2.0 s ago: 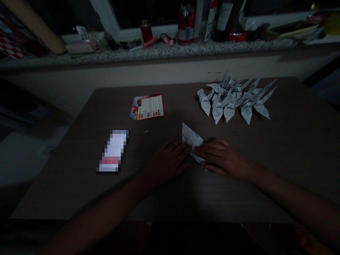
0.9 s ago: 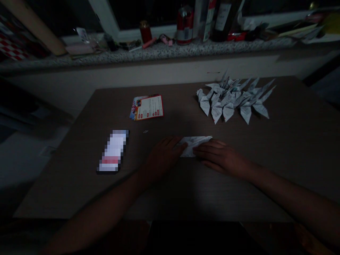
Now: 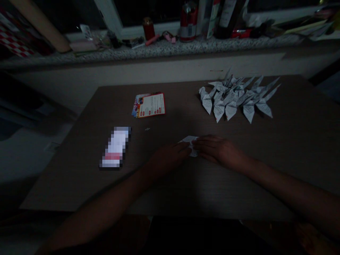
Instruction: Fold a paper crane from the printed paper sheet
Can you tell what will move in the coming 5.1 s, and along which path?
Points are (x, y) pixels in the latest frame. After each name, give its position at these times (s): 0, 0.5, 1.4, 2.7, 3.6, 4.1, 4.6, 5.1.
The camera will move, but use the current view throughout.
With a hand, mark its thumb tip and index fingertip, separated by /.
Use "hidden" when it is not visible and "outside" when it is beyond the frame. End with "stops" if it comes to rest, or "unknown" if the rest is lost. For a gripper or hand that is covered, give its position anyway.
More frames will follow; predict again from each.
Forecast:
left hand: (184, 156)/(191, 151) (183, 158)/(192, 151) (189, 152)/(191, 149) (184, 156)/(192, 149) (182, 156)/(192, 149) (184, 165)/(191, 151) (182, 166)/(189, 152) (180, 167)/(188, 152)
right hand: (201, 154)/(192, 150) (201, 155)/(194, 151) (200, 151)/(194, 149) (201, 153)/(193, 150) (201, 159)/(192, 150) (204, 159)/(192, 149) (211, 158)/(198, 148) (212, 157)/(199, 149)

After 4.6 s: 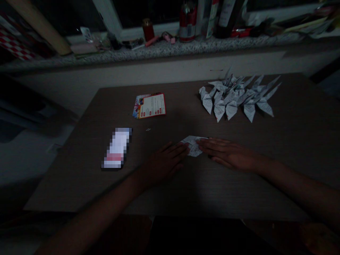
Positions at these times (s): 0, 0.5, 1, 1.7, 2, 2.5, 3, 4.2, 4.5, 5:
partly folded printed paper crane: (193, 146) (193, 146) (192, 146) (193, 145) (193, 145) (194, 145) (194, 145) (196, 140) stops
left hand: (183, 166)/(190, 152) (181, 167)/(189, 152) (178, 167)/(187, 153) (187, 159)/(190, 149) (187, 158)/(193, 150) (184, 153)/(192, 149) (188, 159)/(191, 150) (188, 154)/(193, 147) stops
right hand: (212, 158)/(198, 148) (213, 156)/(199, 149) (210, 161)/(200, 151) (205, 151)/(198, 149) (205, 151)/(198, 149) (205, 152)/(198, 149) (205, 150)/(198, 148) (205, 136)/(200, 134) (204, 138)/(200, 133) (204, 151)/(197, 146)

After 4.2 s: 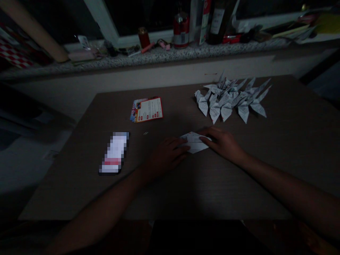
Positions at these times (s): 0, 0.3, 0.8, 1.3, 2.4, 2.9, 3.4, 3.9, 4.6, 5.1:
right hand: (202, 138)/(197, 136) (201, 140)/(197, 135) (201, 153)/(194, 148) (201, 152)/(195, 150) (198, 150)/(194, 148) (199, 152)/(193, 149) (199, 152)/(193, 150) (203, 152)/(191, 150) (201, 158)/(190, 150) (202, 157)/(191, 150)

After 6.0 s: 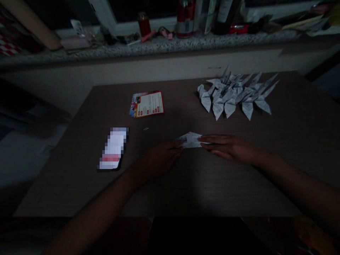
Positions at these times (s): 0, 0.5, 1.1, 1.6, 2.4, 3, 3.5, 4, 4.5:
left hand: (179, 155)/(185, 151) (183, 153)/(184, 148) (180, 143)/(181, 142) (181, 143)/(181, 143) (187, 156)/(193, 144) (186, 161)/(193, 147) (182, 152)/(185, 140) (182, 151)/(188, 145) (188, 154)/(191, 149)
right hand: (213, 152)/(201, 147) (207, 148)/(200, 147) (207, 144)/(203, 143) (209, 139)/(206, 140) (206, 149)/(201, 147) (203, 148)/(195, 142) (201, 161)/(192, 153) (199, 154)/(192, 149) (198, 152)/(193, 149)

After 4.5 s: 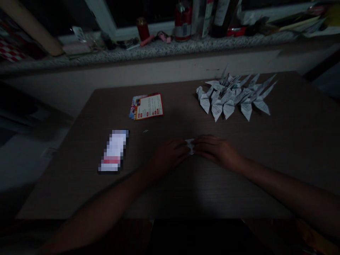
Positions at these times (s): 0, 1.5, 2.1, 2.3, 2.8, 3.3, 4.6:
left hand: (188, 156)/(190, 150) (187, 146)/(187, 147) (185, 154)/(189, 149) (186, 153)/(189, 148) (185, 154)/(189, 150) (185, 157)/(189, 151) (174, 159)/(182, 152)
right hand: (198, 153)/(192, 151) (197, 151)/(192, 149) (199, 152)/(190, 149) (199, 153)/(191, 149) (199, 153)/(191, 149) (200, 156)/(190, 149) (208, 153)/(197, 148)

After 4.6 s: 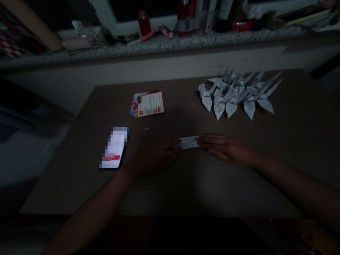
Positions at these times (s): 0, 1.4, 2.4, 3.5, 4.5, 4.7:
left hand: (175, 158)/(183, 150) (180, 157)/(184, 145) (190, 158)/(191, 142) (191, 163)/(191, 142) (186, 149)/(191, 142) (186, 149)/(191, 142)
right hand: (209, 152)/(198, 147) (212, 157)/(200, 147) (195, 149)/(187, 133) (197, 148)/(193, 128) (199, 148)/(191, 143) (198, 147)/(191, 143)

